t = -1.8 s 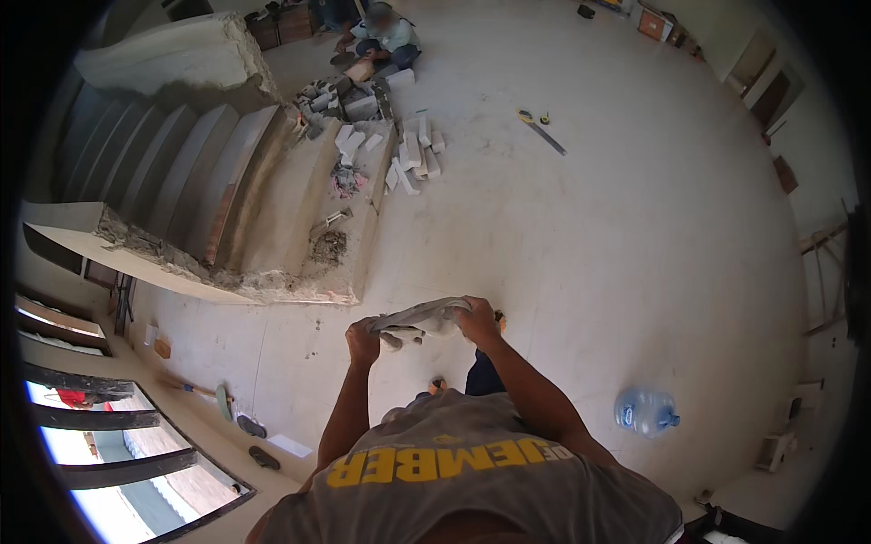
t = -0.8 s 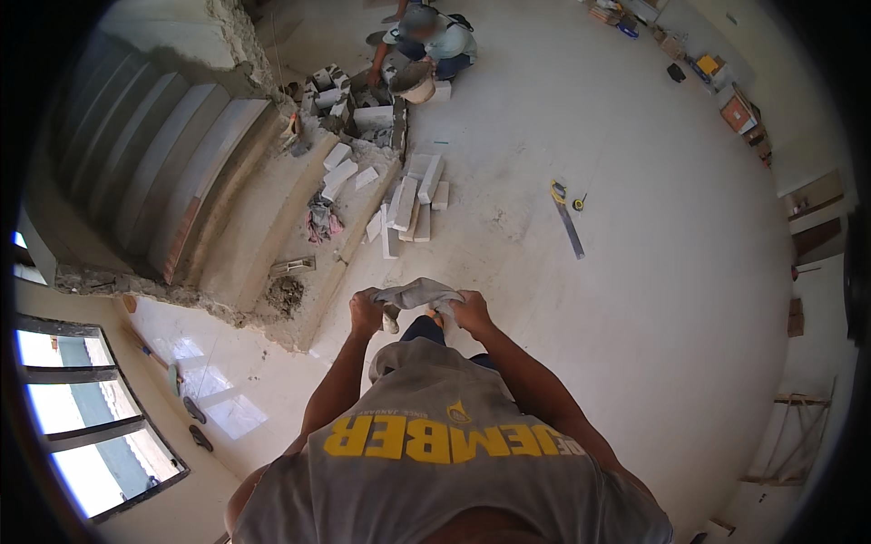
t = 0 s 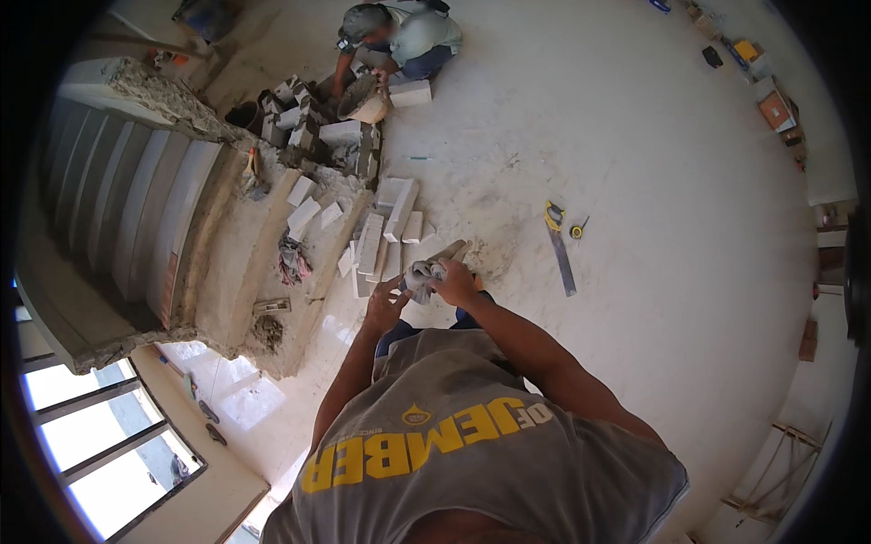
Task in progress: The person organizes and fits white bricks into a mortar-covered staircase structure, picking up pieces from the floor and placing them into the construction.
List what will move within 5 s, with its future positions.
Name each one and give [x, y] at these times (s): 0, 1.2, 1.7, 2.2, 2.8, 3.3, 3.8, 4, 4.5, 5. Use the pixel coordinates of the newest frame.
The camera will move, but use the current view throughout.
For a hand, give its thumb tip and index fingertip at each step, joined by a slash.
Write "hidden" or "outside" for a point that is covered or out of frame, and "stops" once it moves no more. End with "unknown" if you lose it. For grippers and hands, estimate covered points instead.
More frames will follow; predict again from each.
grey cloth rag: [423, 277] [462, 238] stops
left hand: [407, 288]/[402, 282] [432, 237]/[428, 212] [344, 383]/[336, 377] [386, 246]/[384, 240] [342, 338]/[342, 346] [377, 347]/[376, 346] [370, 331]/[374, 329] [392, 363]/[395, 365] [362, 335]/[365, 333] [378, 311]/[380, 313]
right hand: [428, 281]/[441, 260] [397, 221]/[382, 229] [545, 272]/[549, 262] [244, 376]/[221, 332] [565, 275]/[568, 275] [530, 307]/[529, 308] [529, 261]/[529, 263] [525, 296]/[526, 295] [509, 266]/[510, 267] [539, 286]/[541, 298]

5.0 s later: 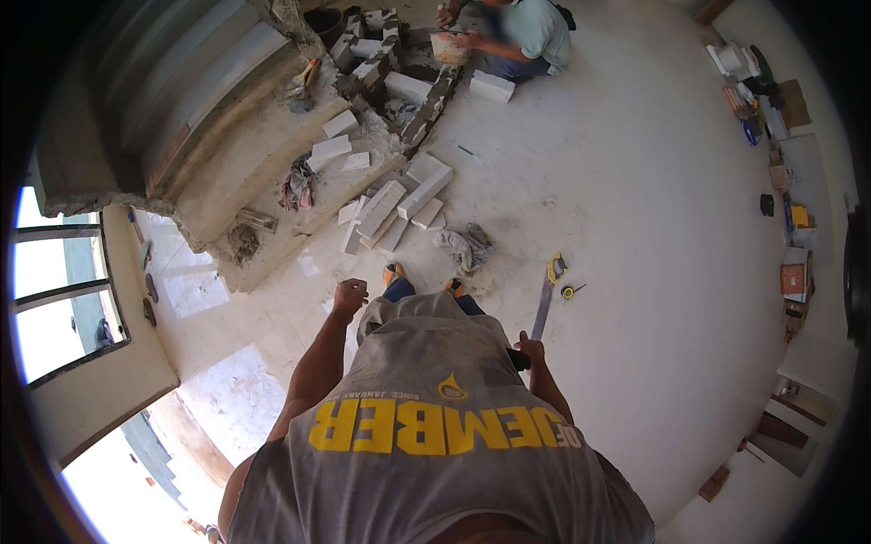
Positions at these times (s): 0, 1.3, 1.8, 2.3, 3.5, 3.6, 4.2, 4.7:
white brick with small holes: hidden hidden hidden hidden [401, 227] [415, 224] [438, 218] [440, 231]
long white brick: hidden [429, 184] [429, 184] [429, 184] [439, 172] [429, 166] [405, 171] [420, 174]
left hand: [363, 284]/[364, 286] [508, 195]/[504, 196] [588, 194]/[590, 198] [502, 169]/[501, 167] [396, 233]/[394, 223] [410, 233]/[406, 221] [421, 224]/[420, 208] [421, 232]/[424, 223]
right hand: [519, 332]/[515, 342] [571, 182]/[569, 179] [596, 136]/[598, 137] [490, 155]/[488, 154] [458, 169]/[443, 164] [450, 164]/[433, 156] [418, 170]/[404, 161] [430, 179]/[415, 169]

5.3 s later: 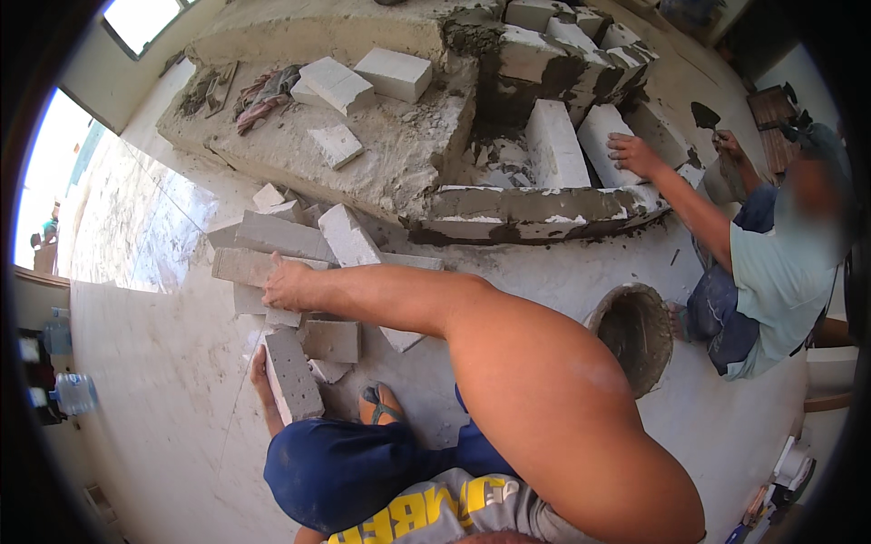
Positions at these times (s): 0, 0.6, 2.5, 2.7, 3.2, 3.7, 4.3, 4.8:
white brick with small holes: [293, 377] [302, 356] [272, 337] [273, 315] [273, 332] [276, 318] [273, 323] [284, 323]
long white brick: [362, 258] [362, 258] [353, 278] [322, 290] [308, 331] [312, 303] [235, 263] [246, 301]
small white brick piece: [286, 299] [510, 126] [502, 143] stops
left hand: [251, 355]/[276, 336] [259, 339]/[281, 324] [245, 335]/[264, 300] [244, 310]/[267, 276] [241, 302]/[265, 278] [250, 313]/[274, 289] [248, 316]/[279, 295] [262, 307]/[277, 285]
right hand: [293, 305]/[266, 299] [487, 135]/[519, 100] [370, 289]/[363, 230] [369, 281]/[355, 253] [329, 342]/[295, 281] [300, 279]/[315, 246] [277, 280]/[281, 191] [282, 317]/[251, 258]

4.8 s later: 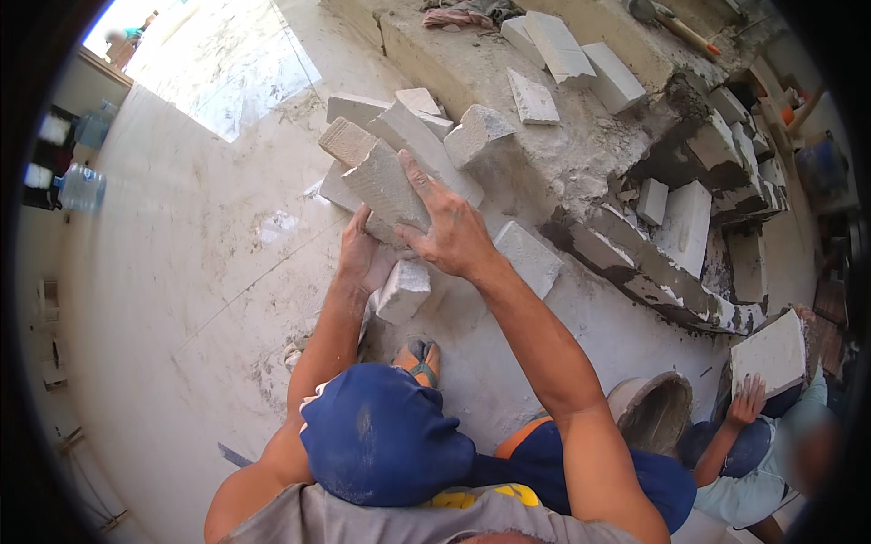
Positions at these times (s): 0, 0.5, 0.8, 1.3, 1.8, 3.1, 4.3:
white brick with small holes: [382, 234] [376, 203] [390, 196] [416, 186] [521, 202] [602, 221] [670, 207]
long white brick: [392, 193] [489, 215] [497, 211] stops
short white brick fragment: hidden [490, 379] [474, 383] [612, 239] [610, 206] stops
left hand: [370, 205]/[397, 191] [368, 203]/[353, 176] [383, 209]/[361, 176] [403, 204]/[383, 162] [484, 231]/[473, 174] [562, 245]/[545, 198] [606, 195]/[573, 126]
right hand: [400, 229]/[410, 151] [486, 227]/[508, 194] [467, 397]/[460, 365] [590, 265]/[618, 215] [604, 215]/[617, 192] [612, 193]/[627, 183] [645, 223]/[648, 199]

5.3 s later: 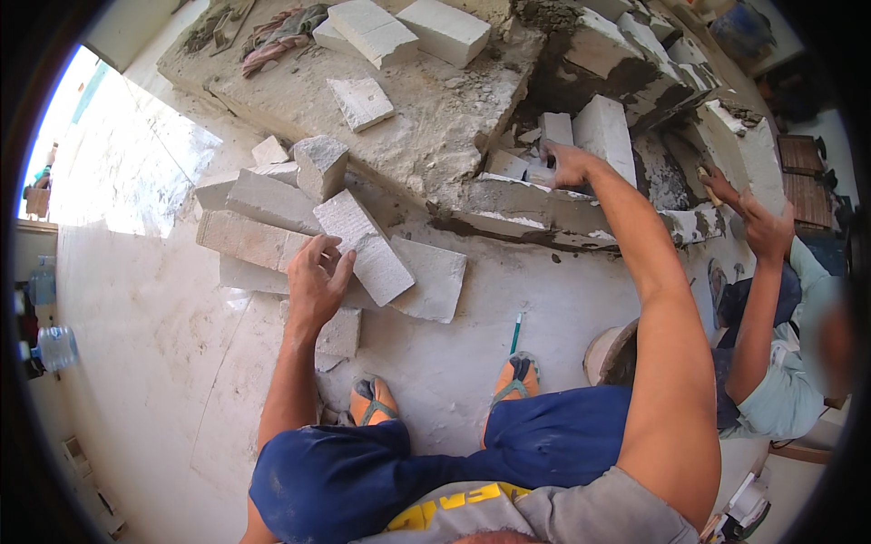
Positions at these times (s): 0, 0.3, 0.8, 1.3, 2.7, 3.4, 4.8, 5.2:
thin flat brick shard: [361, 102] [361, 102] [361, 102] [361, 102] [513, 132] [518, 120] hidden hidden
white brick with jagged end: [373, 31] [373, 31] [373, 31] [373, 31] [373, 31] [375, 37] [508, 133] [508, 133]
left hand: [350, 255]/[339, 244] [327, 252]/[319, 241] [303, 258]/[298, 266] [311, 306]/[294, 297] [319, 297]/[292, 279] [312, 301]/[286, 286] [312, 303]/[287, 286] [320, 301]/[292, 280]
right hand: [548, 188]/[544, 158] [548, 193]/[542, 170] [560, 158]/[560, 144] [363, 311]/[344, 241] [520, 131]/[548, 123] [377, 72]/[392, 36] [512, 70]/[521, 66] [445, 48]/[466, 5]

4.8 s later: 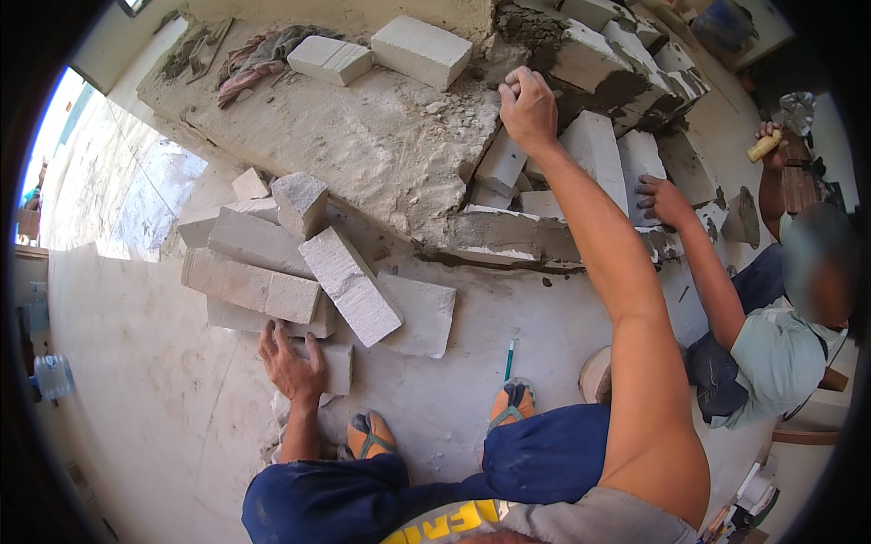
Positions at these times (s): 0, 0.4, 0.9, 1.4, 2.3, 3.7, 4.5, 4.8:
long white brick: [350, 284] [350, 284] [350, 284] [350, 284] [350, 284] [349, 277] [314, 295] [315, 292]
angular broken brick chunk: [299, 203] [299, 203] [283, 222] [460, 122] [548, 178] [520, 190] stops
thick white block: [422, 50] [417, 46] [422, 72] stops
short greyish-white brick: [331, 367] [331, 367] [331, 367] [331, 367] [331, 367] [313, 378] [293, 370] [291, 375]
left hand: [307, 338]/[280, 322] [314, 336]/[285, 316] [308, 335]/[280, 318] [309, 335]/[282, 318] [309, 334]/[281, 316] [307, 402]/[280, 356] [290, 378]/[259, 342] [272, 310]/[269, 259]
right hand: [501, 89]/[511, 85] [431, 68]/[451, 21] [318, 215]/[266, 183] [470, 158]/[502, 106] [532, 170]/[571, 146] [378, 298]/[362, 250] [322, 331]/[339, 269] [327, 315]/[332, 272]

